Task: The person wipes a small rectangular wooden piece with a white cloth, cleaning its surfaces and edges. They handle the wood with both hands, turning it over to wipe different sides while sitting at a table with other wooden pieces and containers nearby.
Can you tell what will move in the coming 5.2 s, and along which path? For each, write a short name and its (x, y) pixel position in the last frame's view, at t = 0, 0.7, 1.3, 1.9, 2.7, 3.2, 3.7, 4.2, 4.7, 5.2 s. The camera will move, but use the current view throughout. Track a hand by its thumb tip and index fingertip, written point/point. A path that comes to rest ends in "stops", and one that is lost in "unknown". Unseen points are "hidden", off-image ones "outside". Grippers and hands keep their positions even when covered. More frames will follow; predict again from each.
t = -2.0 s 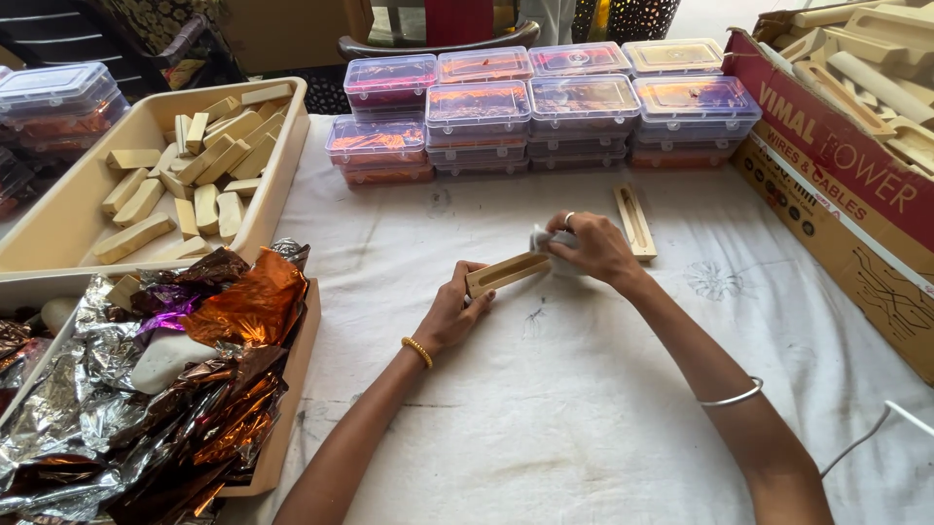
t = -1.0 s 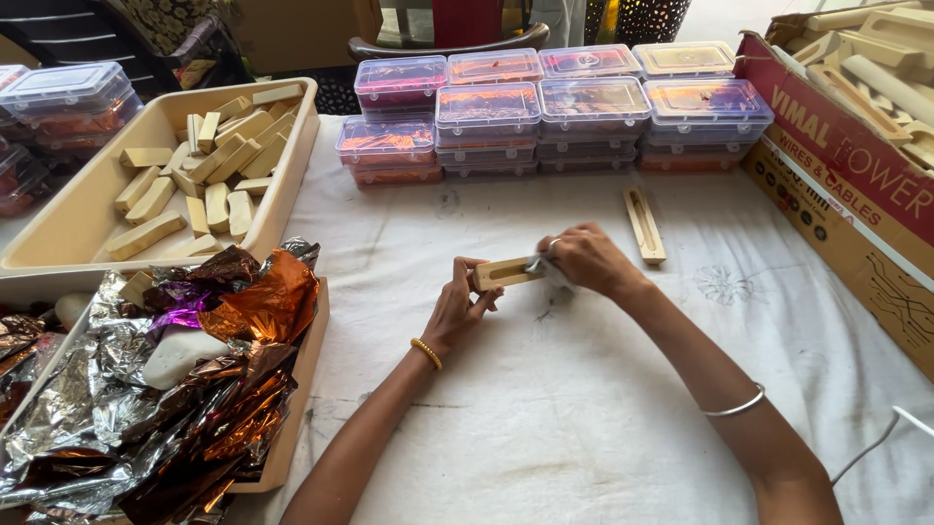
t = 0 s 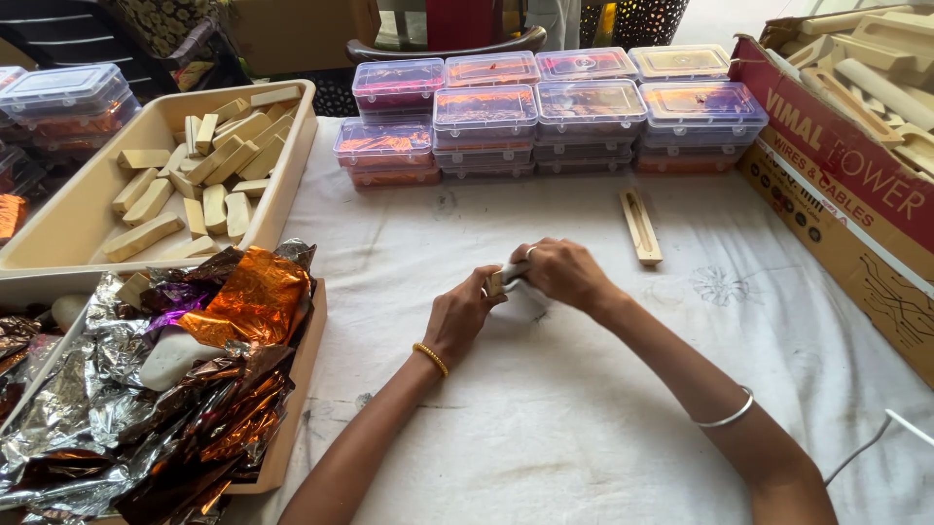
grooved rectangular wooden piece: (505, 280) (527, 275) (531, 277) (533, 280) (523, 289) (529, 288) (532, 285) (529, 292) (531, 289) (533, 278)
white wiping cloth: (521, 287) (555, 265) (582, 256) (568, 257) (538, 279) (549, 276) (550, 265) (523, 275) (531, 275) (552, 266)
right hand: (518, 265)/(517, 259) (550, 263)/(551, 259) (568, 262)/(565, 248) (579, 263)/(576, 251) (563, 279)/(566, 272) (559, 279)/(559, 269) (583, 271)/(581, 258) (547, 278)/(540, 275) (569, 277)/(567, 267) (575, 257)/(566, 252)

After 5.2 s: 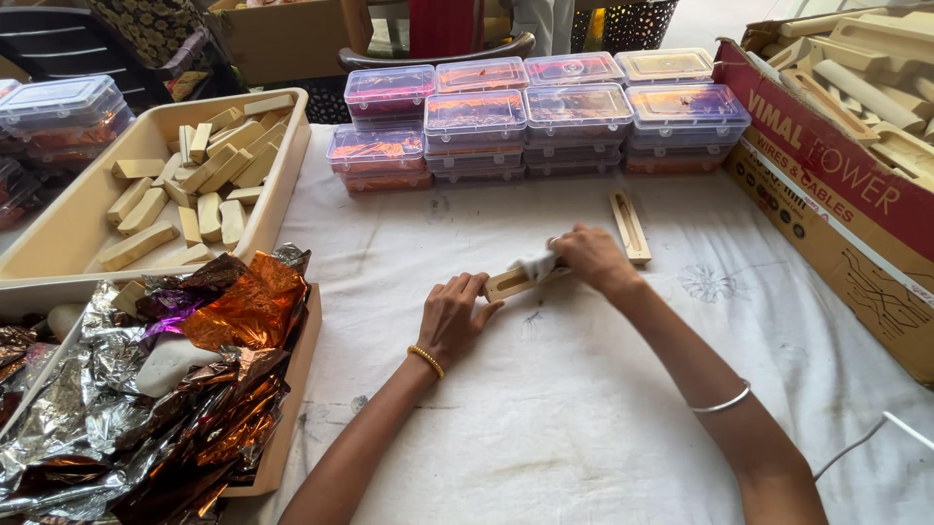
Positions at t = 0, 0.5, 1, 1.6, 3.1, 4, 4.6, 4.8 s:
grooved rectangular wooden piece: (521, 279) (524, 271) (535, 273) (523, 274) (542, 266) (543, 260) (547, 261) (540, 245)
white wiping cloth: (540, 267) (539, 247) (560, 232) (557, 229) (546, 253) (539, 252) (545, 249) (519, 263)
left hand: (502, 307)/(485, 282) (513, 299)/(490, 288) (526, 297)/(505, 280) (514, 295)/(497, 281) (515, 302)/(506, 281) (522, 304)/(505, 290) (528, 309)/(503, 301) (521, 306)/(497, 299)
right hand: (562, 258)/(554, 253) (556, 252)/(549, 237) (590, 230)/(567, 248) (574, 237)/(567, 244) (542, 272)/(538, 273) (551, 262)/(546, 263) (553, 263)/(549, 261) (519, 285)/(521, 265)

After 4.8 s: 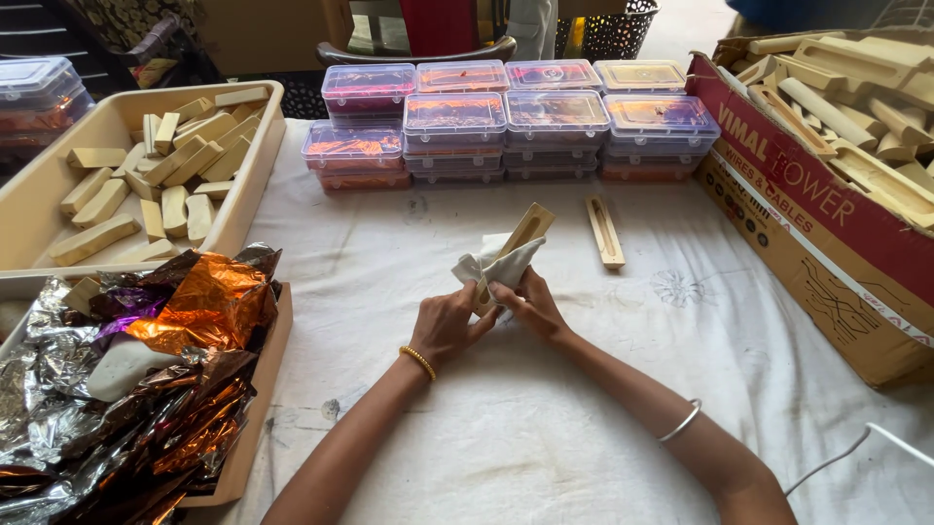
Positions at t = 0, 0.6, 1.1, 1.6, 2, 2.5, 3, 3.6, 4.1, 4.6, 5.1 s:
grooved rectangular wooden piece: (517, 248) (517, 276) (513, 280) (512, 282) (519, 284) (509, 272) (520, 295) (478, 282) (486, 312) (488, 286) (492, 288)
white wiping cloth: (496, 265) (516, 254) (544, 243) (537, 249) (550, 246) (499, 272) (487, 295) (510, 292) (497, 310) (519, 284) (532, 287)
left hand: (498, 309)/(474, 301) (497, 317)/(476, 318) (499, 312)/(473, 307) (499, 320)/(473, 314) (507, 337)/(477, 318) (488, 299)/(462, 289) (478, 288)/(472, 293) (445, 268)/(450, 277) (493, 317)/(478, 302) (464, 285)/(451, 277) (461, 284)/(452, 277)
right hand: (495, 288)/(498, 268) (512, 269)/(511, 259) (552, 245)/(542, 250) (524, 253)/(525, 251) (557, 238)/(553, 238) (490, 280)/(495, 271) (497, 286)/(495, 274) (502, 315)/(506, 289) (489, 341)/(491, 328) (515, 303)/(512, 276) (533, 317)/(535, 289)

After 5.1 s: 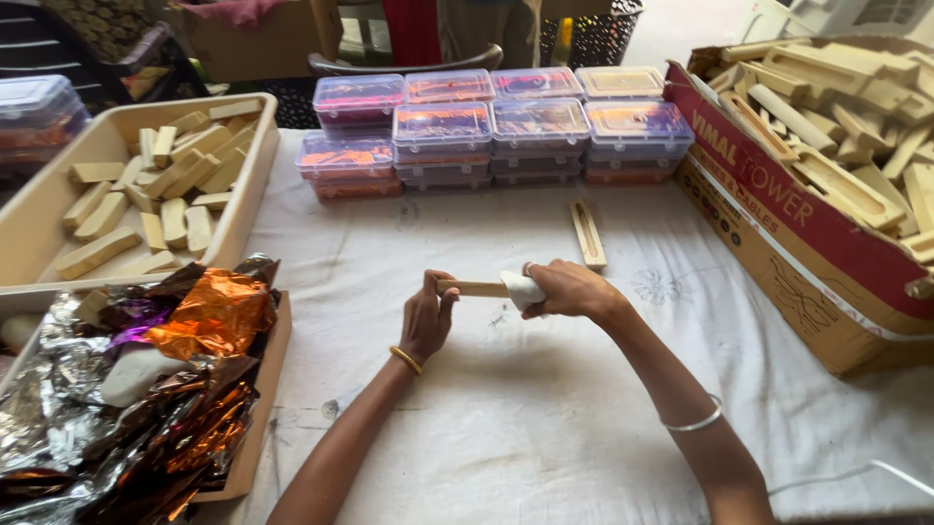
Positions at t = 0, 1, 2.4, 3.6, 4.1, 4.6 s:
grooved rectangular wooden piece: (485, 290) (485, 283) (473, 297) (476, 297) (479, 283) (464, 270)
white wiping cloth: (522, 289) (524, 279) (498, 298) (493, 295) (513, 283) (489, 270)
left hand: (455, 287)/(446, 280) (455, 278)/(445, 272) (464, 291)/(451, 285) (468, 302)/(463, 285) (451, 289)/(450, 275) (454, 278)/(435, 243)
right hand: (524, 317)/(526, 290) (522, 298)/(526, 273) (498, 317)/(499, 284) (495, 312)/(483, 286) (515, 299)/(512, 271) (495, 278)/(488, 255)

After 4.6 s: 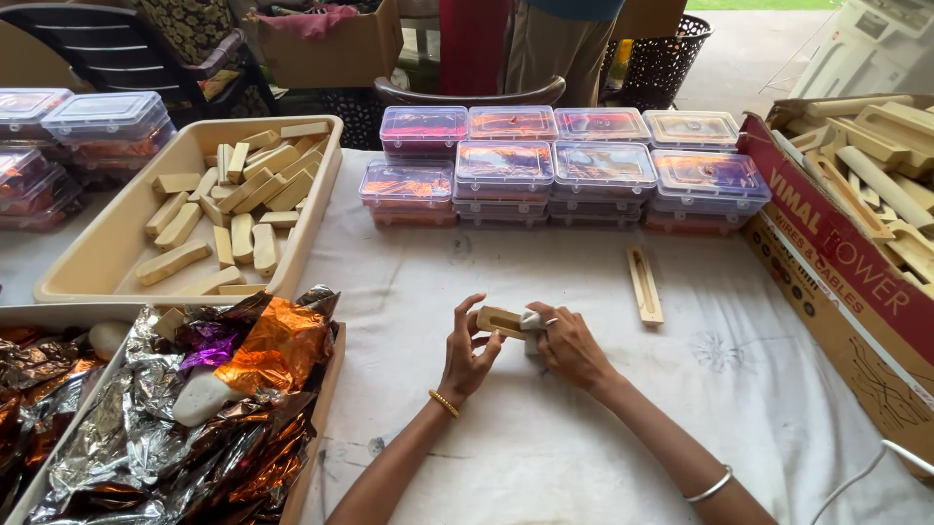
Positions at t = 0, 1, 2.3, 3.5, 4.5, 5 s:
white wiping cloth: (534, 325) (508, 312) (527, 317) (529, 301) (491, 324) (506, 307)
left hand: (498, 333)/(482, 295) (503, 329)/(493, 303) (508, 335)/(502, 312) (501, 328)/(500, 310) (485, 338)/(473, 297) (487, 330)/(468, 297)
right hand: (540, 334)/(534, 309) (517, 317)/(517, 302) (531, 318)/(526, 302) (546, 306)/(539, 293) (507, 334)/(496, 315) (529, 316)/(530, 300)

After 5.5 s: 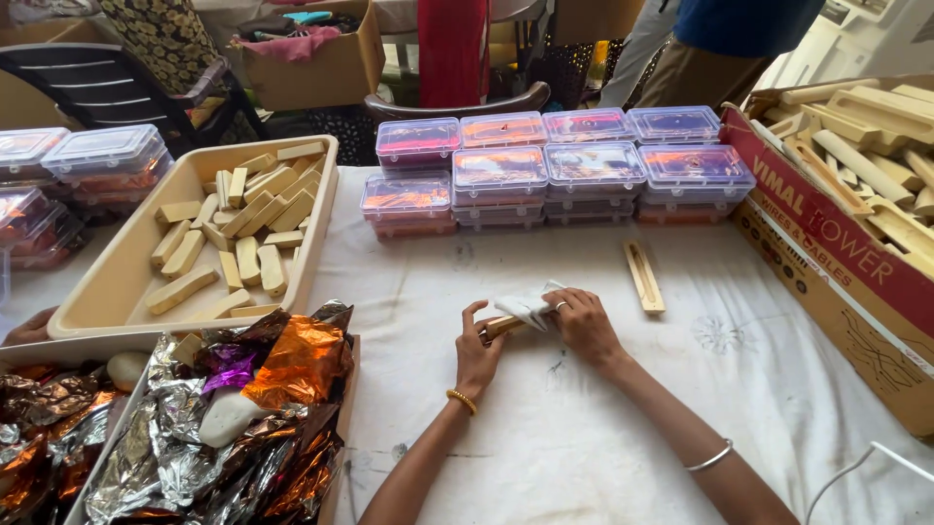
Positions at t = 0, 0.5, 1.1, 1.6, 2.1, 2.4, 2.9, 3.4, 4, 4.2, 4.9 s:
grooved rectangular wooden piece: (508, 324) (540, 315) (539, 321) (547, 332) (521, 330) (543, 330) (525, 327) (549, 327) (529, 331) (550, 329) (544, 318)
white wiping cloth: (527, 308) (514, 324) (509, 329) (513, 336) (541, 318) (509, 335) (545, 314) (508, 336) (527, 322) (511, 333) (577, 276)
left hand: (506, 332)/(484, 302) (508, 338)/(489, 298) (508, 343)/(495, 307) (510, 351)/(500, 312) (517, 343)/(497, 311) (516, 340)/(498, 313) (508, 330)/(495, 311) (509, 341)/(504, 325) (515, 336)/(510, 323) (516, 346)/(509, 322) (506, 329)/(502, 320)
right hand: (554, 311)/(549, 293) (541, 317)/(525, 308) (542, 330)/(530, 311) (537, 335)/(522, 324) (568, 315)/(561, 305) (530, 334)/(522, 323) (579, 312)/(569, 303) (531, 342)/(524, 323) (561, 314)/(555, 305) (541, 330)/(527, 319) (608, 292)/(603, 277)

